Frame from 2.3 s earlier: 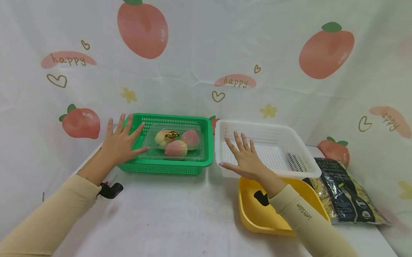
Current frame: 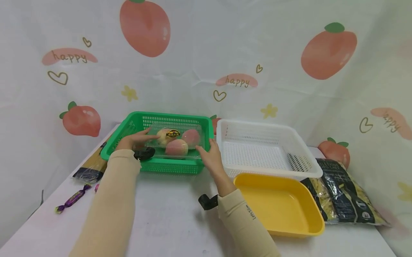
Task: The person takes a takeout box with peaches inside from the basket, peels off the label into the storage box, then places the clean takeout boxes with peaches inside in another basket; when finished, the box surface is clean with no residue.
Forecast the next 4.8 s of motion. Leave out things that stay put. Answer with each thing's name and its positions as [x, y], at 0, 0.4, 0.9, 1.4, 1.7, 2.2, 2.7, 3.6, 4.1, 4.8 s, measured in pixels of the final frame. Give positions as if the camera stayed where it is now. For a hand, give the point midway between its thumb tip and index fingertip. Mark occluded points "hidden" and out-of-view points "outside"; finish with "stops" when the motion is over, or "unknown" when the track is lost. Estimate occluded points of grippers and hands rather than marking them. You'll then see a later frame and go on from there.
clear plastic takeout box of peaches: [175, 141] [175, 141] [173, 139] [170, 135] [169, 130] [166, 129] [160, 134] [147, 181] [153, 199] [178, 204]
black and gold label sticker: [173, 133] [173, 133] [171, 131] [168, 126] [165, 120] [161, 119] [153, 123] [140, 171] [148, 190] [173, 194]
left hand: [151, 131] [151, 131] [148, 125] [142, 121] [137, 117] [130, 118] [116, 124] [98, 171] [110, 187] [137, 192]
right hand: [202, 141] [204, 144] [206, 147] [206, 148] [206, 148] [206, 148] [206, 148] [206, 149] [203, 147] [205, 153]

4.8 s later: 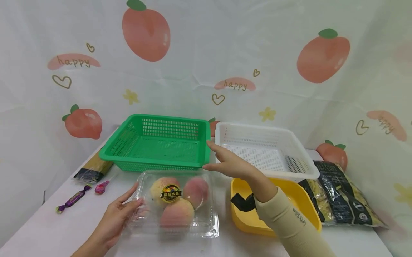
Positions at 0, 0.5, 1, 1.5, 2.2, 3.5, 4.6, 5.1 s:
clear plastic takeout box of peaches: [176, 203] [187, 208] stops
black and gold label sticker: [171, 193] [183, 196] [187, 196] stops
left hand: [136, 191] [148, 193] [147, 186] [173, 186] [176, 185] stops
right hand: [203, 153] [185, 182] [186, 193] [190, 197] [189, 195] [181, 193] [185, 190] [189, 191]

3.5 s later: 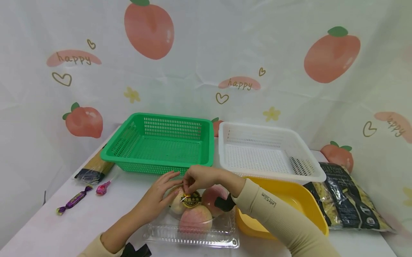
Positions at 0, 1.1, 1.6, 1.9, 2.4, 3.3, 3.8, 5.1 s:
black and gold label sticker: [191, 199] [192, 198] [191, 199] [191, 198] [191, 197] [226, 186] [247, 194] [262, 212]
right hand: [184, 195] [188, 193] [193, 194] [192, 194] [193, 192] [229, 182] [249, 190] [261, 206]

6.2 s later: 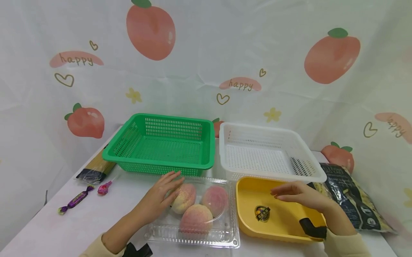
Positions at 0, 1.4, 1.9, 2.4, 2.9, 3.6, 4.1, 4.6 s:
right hand: [275, 197] [303, 139] [307, 140] [307, 151] stops

